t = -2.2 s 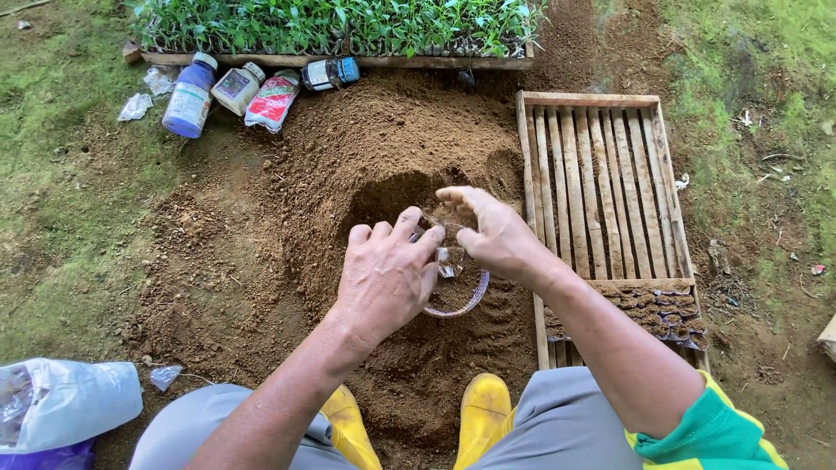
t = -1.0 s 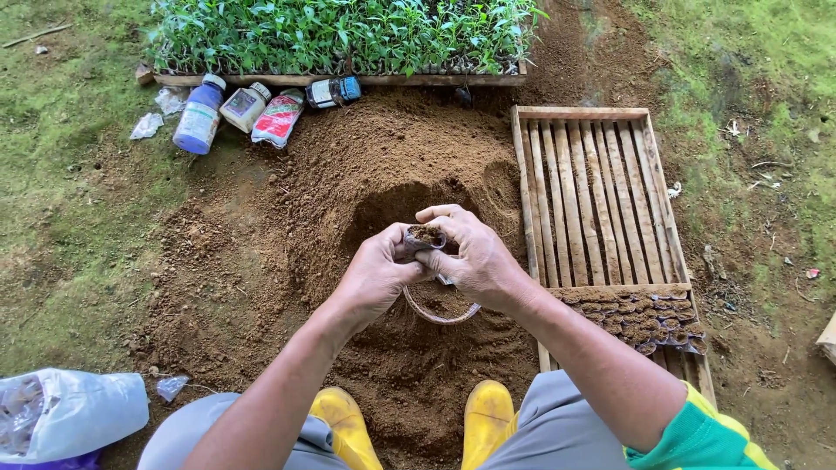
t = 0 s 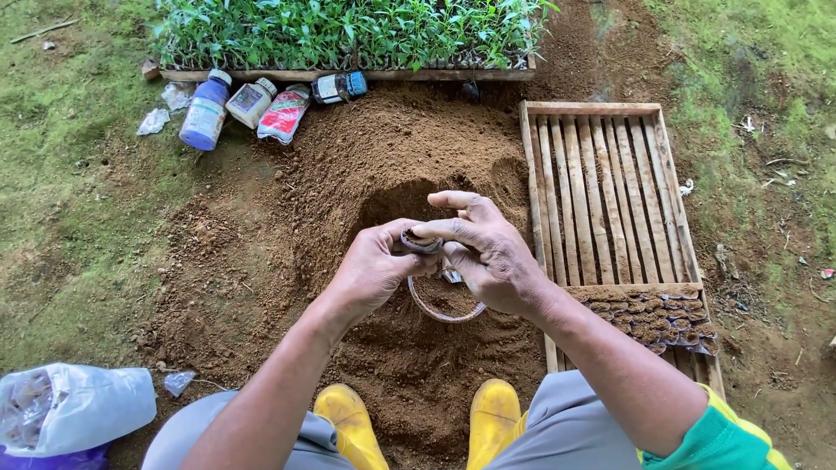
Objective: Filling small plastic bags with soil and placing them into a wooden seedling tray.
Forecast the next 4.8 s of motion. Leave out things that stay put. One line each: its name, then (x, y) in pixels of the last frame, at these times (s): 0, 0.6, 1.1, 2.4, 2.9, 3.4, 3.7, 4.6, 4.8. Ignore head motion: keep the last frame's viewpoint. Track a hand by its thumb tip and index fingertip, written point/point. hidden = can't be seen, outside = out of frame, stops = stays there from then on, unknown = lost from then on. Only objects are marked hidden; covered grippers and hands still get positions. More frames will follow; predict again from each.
small clear plastic bag: (421, 243) (423, 241) (417, 237) (408, 235) (418, 245) (458, 267) (463, 267) (443, 256) (445, 254)
left hand: (437, 262)/(437, 231) (439, 261)/(437, 229) (433, 258)/(432, 226) (419, 259)/(422, 225) (429, 267)/(432, 236) (464, 289)/(472, 258) (467, 289)/(476, 257) (453, 276)/(455, 246) (455, 282)/(460, 252)
right hand: (447, 244)/(416, 232) (448, 238)/(425, 228) (459, 223)/(447, 197) (423, 339)/(423, 336) (426, 208)/(427, 230) (488, 159)/(492, 204) (491, 169)/(495, 214) (478, 244)/(443, 244) (471, 211)/(440, 208)

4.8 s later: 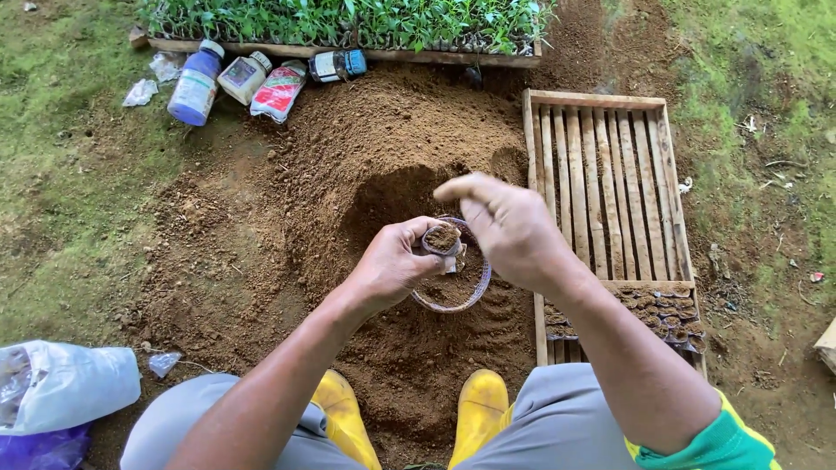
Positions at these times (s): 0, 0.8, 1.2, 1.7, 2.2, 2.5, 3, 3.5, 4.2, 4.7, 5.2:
small clear plastic bag: (440, 242) (439, 243) (430, 236) (424, 234) (421, 239) (416, 232) (686, 265) (666, 341) (643, 332) stops
left hand: (449, 271)/(456, 240) (454, 270)/(458, 241) (445, 260)/(447, 235) (438, 261)/(441, 217) (431, 255)/(419, 178) (434, 258)/(419, 183) (413, 267)/(408, 222) (410, 279)/(406, 244) (419, 289)/(414, 257) (421, 292)/(416, 259) (427, 296)/(421, 262)
right hand: (470, 198)/(438, 194) (461, 209)/(429, 209) (479, 226)/(429, 228) (475, 223)/(430, 217) (439, 259)/(430, 221) (431, 237)/(434, 231) (679, 270)/(676, 270) (663, 346)/(661, 348) (643, 335)/(635, 342) stops

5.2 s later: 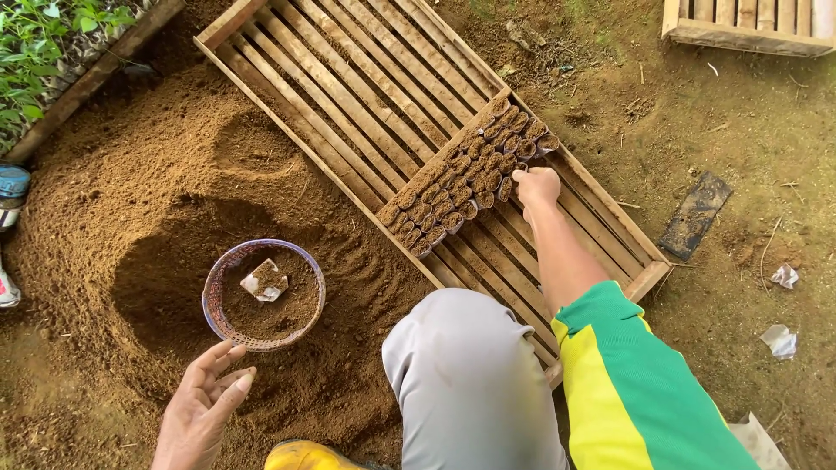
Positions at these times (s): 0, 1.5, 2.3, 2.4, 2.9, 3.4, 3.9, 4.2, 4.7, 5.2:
small clear plastic bag: hidden hidden hidden hidden (166, 331) (130, 362) (116, 342) (123, 351) (121, 361) (113, 378)
left hand: (245, 386)/(229, 346) (114, 431)/(91, 387) (66, 406)/(56, 360) (69, 403)/(60, 359) (136, 379)/(132, 341) (125, 378)/(157, 366) (97, 382)/(139, 357) (140, 388)/(105, 354) (89, 400)/(56, 396) (84, 404)/(87, 401)
right hand: (520, 175)/(525, 177) (360, 162)/(345, 151) (271, 312)/(267, 303) (278, 309)/(277, 300) (169, 315)/(178, 316) (141, 334)/(144, 325) (118, 339)/(138, 333) (109, 348)/(140, 350) (125, 357)/(142, 364) (139, 359)/(151, 371)

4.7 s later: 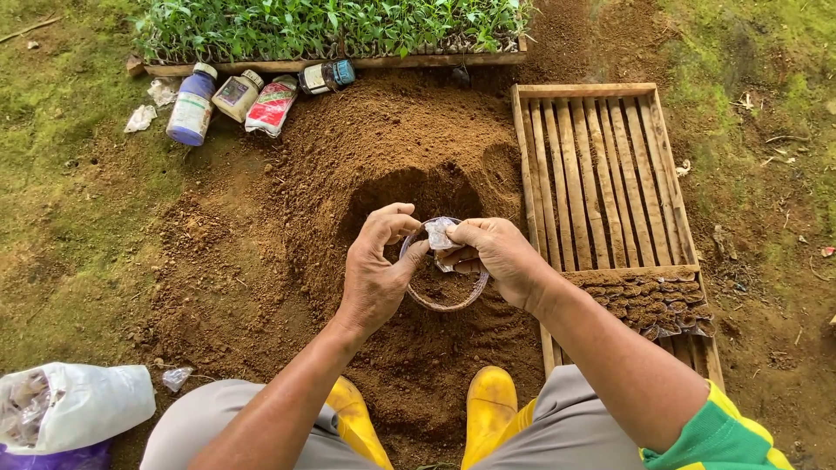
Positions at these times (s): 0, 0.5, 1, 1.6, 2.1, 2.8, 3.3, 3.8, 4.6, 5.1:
left hand: (429, 240)/(421, 224) (430, 240)/(429, 240) (420, 240)/(421, 244) (426, 244)/(428, 235) (433, 249)/(432, 236) (422, 242)/(427, 231) (427, 245)/(432, 227) stops

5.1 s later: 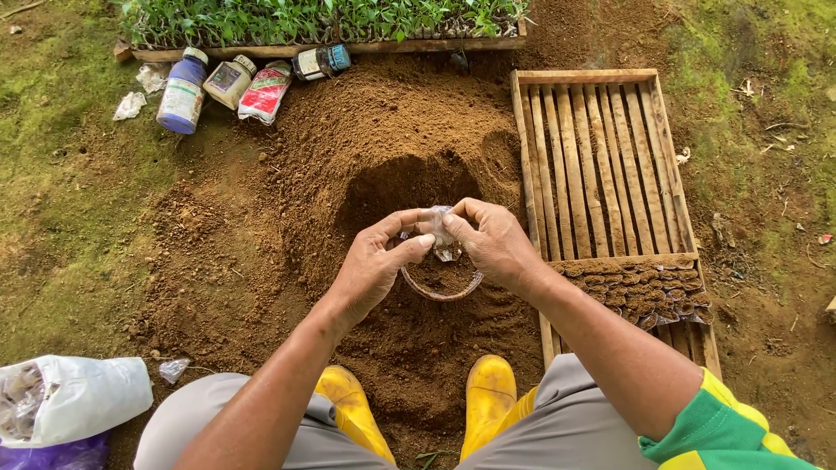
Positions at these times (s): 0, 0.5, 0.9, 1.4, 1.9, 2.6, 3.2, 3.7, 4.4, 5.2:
small clear plastic bag: (438, 223) (394, 178) (368, 173) (372, 190) (381, 204) (399, 222) (399, 223) (400, 221) (395, 218) (411, 245)
left hand: (432, 242)/(433, 213) (388, 205)/(384, 172) (367, 199)/(367, 166) (371, 222)/(377, 197) (373, 234)/(386, 207) (383, 250)/(397, 231) (385, 254)/(396, 233) (385, 255)/(395, 235) (383, 254)/(391, 233) (407, 268)/(420, 247)
right hand: (449, 220)/(445, 233) (438, 219)/(439, 211) (363, 299)/(359, 278) (335, 257)/(341, 255) (360, 199)/(355, 220) (414, 127)/(410, 170) (405, 132)/(396, 179) (409, 138)/(408, 186) (398, 152)/(398, 199) (412, 256)/(403, 238)

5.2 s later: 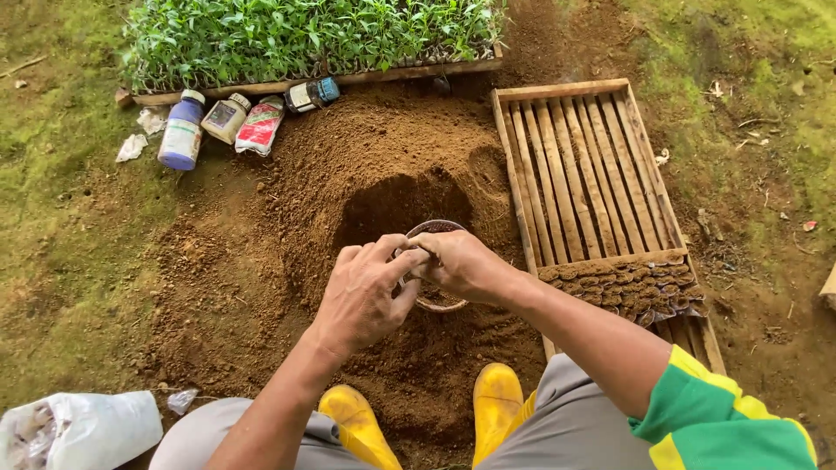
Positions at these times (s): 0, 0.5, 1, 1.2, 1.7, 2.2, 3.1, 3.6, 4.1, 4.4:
small clear plastic bag: (415, 258) (415, 250) (406, 257) (402, 259) (390, 252) (389, 249) (397, 249) (395, 251) stops
left hand: (414, 280)/(425, 260) (419, 289)/(407, 250) (428, 278)/(425, 255) (422, 278)/(418, 254) (412, 272)/(408, 247) (408, 269)/(406, 245) (416, 269)/(414, 245) (413, 270)/(411, 244) stops
right hand: (417, 269)/(408, 253) (417, 259)/(404, 248) (414, 263)/(400, 243) (427, 260)/(404, 253) (459, 251)/(464, 251) (457, 289)/(475, 277) (417, 286)/(417, 286) (417, 295)/(425, 282) (421, 280)/(421, 282) (450, 233)/(441, 245)

